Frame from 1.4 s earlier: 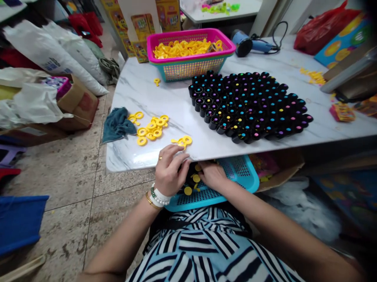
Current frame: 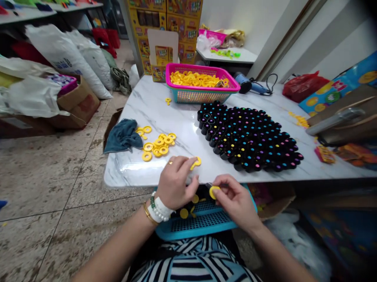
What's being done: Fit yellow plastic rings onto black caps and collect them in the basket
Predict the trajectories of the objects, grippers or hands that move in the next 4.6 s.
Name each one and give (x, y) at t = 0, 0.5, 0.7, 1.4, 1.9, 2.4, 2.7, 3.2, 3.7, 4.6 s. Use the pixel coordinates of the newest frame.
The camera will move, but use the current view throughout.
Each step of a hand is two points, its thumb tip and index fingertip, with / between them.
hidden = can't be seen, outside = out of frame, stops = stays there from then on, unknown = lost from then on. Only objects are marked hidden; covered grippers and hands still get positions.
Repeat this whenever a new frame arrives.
yellow plastic ring: (197, 162) (225, 177) (231, 184) (220, 196) (221, 181) (206, 164) (208, 163) (208, 163) (207, 160) (205, 164)
black cap: hidden hidden hidden (221, 147) (210, 162) (201, 164) (204, 164) (204, 165) (206, 164) (203, 167)
left hand: (198, 174)/(199, 157) (223, 176)/(223, 177) (228, 169)/(224, 163) (220, 150)/(220, 147) (208, 167)/(208, 166) (207, 167)/(206, 161) (206, 167)/(205, 163) (208, 169)/(203, 166) (208, 163)/(209, 173) (206, 171)/(204, 165)
right hand: (213, 187)/(215, 185) (224, 181)/(222, 171) (228, 183)/(226, 180) (223, 195)/(220, 195) (223, 180)/(220, 176) (208, 157)/(214, 162) (208, 156)/(216, 162) (208, 156)/(215, 161) (207, 158)/(214, 162) (202, 162)/(204, 156)

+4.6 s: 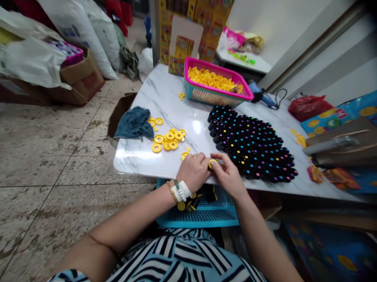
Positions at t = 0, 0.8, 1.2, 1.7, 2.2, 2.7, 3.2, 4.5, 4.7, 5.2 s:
yellow plastic ring: (185, 156) (220, 166) (218, 168) (214, 170) (215, 165) (211, 166) (207, 166) (208, 168) (212, 185) hidden
black cap: hidden hidden (230, 156) (209, 165) (207, 166) (204, 166) (205, 167) (206, 169) (210, 190) hidden
left hand: (212, 171)/(210, 165) (224, 165)/(228, 162) (236, 162)/(233, 153) (208, 169)/(210, 161) (210, 171)/(210, 164) (211, 170)/(210, 164) (213, 170)/(212, 159) (213, 172)/(209, 165) (206, 187)/(212, 178) (165, 155)/(163, 150)
right hand: (212, 162)/(212, 157) (222, 182)/(222, 170) (222, 184)/(218, 183) (223, 165)/(213, 163) (215, 163)/(214, 163) (211, 163)/(209, 162) (213, 161)/(216, 166) (208, 159)/(209, 159) (208, 182)/(209, 172) (221, 193)/(219, 192)

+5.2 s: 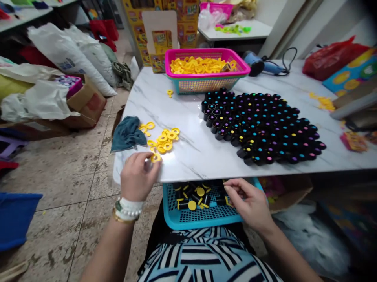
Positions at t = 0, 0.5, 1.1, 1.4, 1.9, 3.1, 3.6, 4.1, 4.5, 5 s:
yellow plastic ring: (156, 158) (250, 185) (233, 175) (215, 163) (216, 165) (213, 169) (213, 168) (214, 168) (214, 170) (220, 195)
black cap: hidden (238, 152) (217, 164) (208, 167) (211, 167) (211, 174) (210, 172) (211, 172) (211, 173) (212, 194)
left hand: (159, 161)/(155, 156) (244, 162)/(242, 149) (215, 168)/(216, 161) (212, 172)/(213, 163) (213, 172)/(213, 164) (213, 169)/(213, 168) (218, 173)/(213, 170) (218, 173)/(213, 170) (222, 173)/(214, 171) (210, 196)/(208, 167)
right hand: (227, 189)/(225, 189) (251, 183)/(253, 172) (238, 172)/(242, 175) (216, 156)/(222, 161) (215, 158)/(224, 162) (208, 159)/(214, 163) (210, 167)/(215, 167) (208, 169)/(214, 168) (209, 172)/(214, 168) (215, 199)/(216, 193)

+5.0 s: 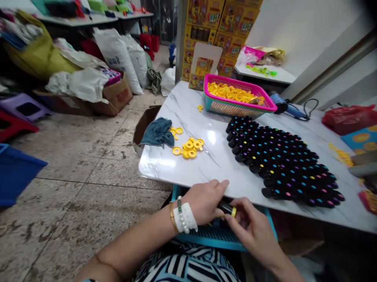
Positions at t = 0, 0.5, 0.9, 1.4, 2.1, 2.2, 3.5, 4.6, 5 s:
yellow plastic ring: hidden (209, 160) (281, 210) (262, 199) (236, 180) (236, 179) (235, 181) (236, 183) (235, 191)
black cap: hidden hidden (259, 181) (236, 179) (230, 179) (231, 179) (233, 185) (234, 187) (231, 189)
left hand: (224, 209)/(227, 181) (211, 165)/(211, 162) (271, 199)/(266, 183) (236, 184)/(237, 176) (238, 187)/(237, 174) (239, 185)/(236, 176) (240, 188)/(237, 176) (238, 187)/(239, 179) (233, 193)/(235, 180)
right hand: (227, 214)/(229, 209) (241, 211)/(238, 203) (287, 210)/(281, 210) (266, 199)/(260, 197) (237, 174)/(235, 176) (237, 174)/(234, 176) (232, 179)/(236, 180) (235, 179)/(239, 181) (233, 190)/(231, 182)

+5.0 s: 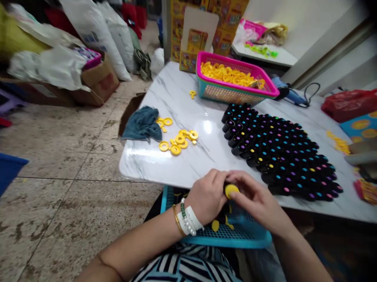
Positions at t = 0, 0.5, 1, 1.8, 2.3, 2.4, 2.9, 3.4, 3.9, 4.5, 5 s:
yellow plastic ring: hidden (182, 150) (274, 199) (297, 196) (261, 195) (246, 183) (235, 164) (229, 168) (220, 170) stops
black cap: hidden hidden hidden (272, 184) (253, 184) (236, 174) (218, 170) (217, 171) (213, 172) (215, 174) (217, 174)
thin yellow plastic ring: (165, 144) (166, 142) (210, 166) (294, 211) (261, 211) (247, 202) (228, 183) stops
yellow plastic ring: hidden hidden hidden (304, 200) (268, 198) (252, 190) (240, 168) hidden hidden hidden hidden
left hand: (229, 192)/(231, 178) (181, 154)/(181, 149) (277, 197)/(272, 202) (282, 195)/(275, 183) (256, 193)/(251, 180) (238, 182)/(235, 172) (217, 175)/(220, 166) (218, 177)/(218, 168) (216, 177)/(217, 171) (222, 179)/(218, 167) (218, 177)/(219, 169)
right hand: (229, 190)/(227, 181) (242, 212)/(241, 214) (270, 201)/(265, 194) (307, 200)/(299, 198) (267, 195)/(255, 185) (254, 186)/(242, 176) (240, 173)/(238, 157) (232, 171)/(227, 168) (219, 168)/(226, 169) (225, 172)/(224, 171) (217, 168)/(217, 164)

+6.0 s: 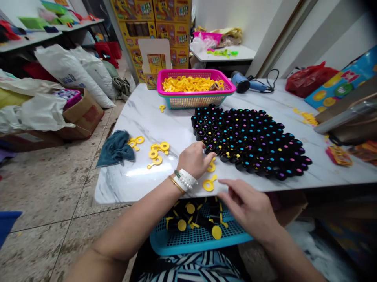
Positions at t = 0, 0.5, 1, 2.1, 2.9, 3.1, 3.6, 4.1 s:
yellow plastic ring: (211, 166) (211, 169) (205, 170) (191, 165) (191, 160) (190, 162) (188, 163) (206, 190)
black cap: hidden (207, 152) (190, 164) (188, 167) (189, 164) (185, 166) (185, 166) (199, 191)
left hand: (216, 154)/(206, 149) (216, 153)/(205, 147) (192, 168)/(188, 161) (189, 160)/(189, 167) (193, 169)/(192, 161) (193, 167)/(191, 162) (192, 168)/(191, 162) (183, 167)/(187, 160)
right hand: (220, 195)/(216, 183) (212, 172)/(212, 169) (207, 170)/(205, 170) (188, 158)/(195, 161) (187, 161)/(189, 159) (186, 162)/(188, 159) (187, 161)/(188, 156) (199, 192)/(198, 190)

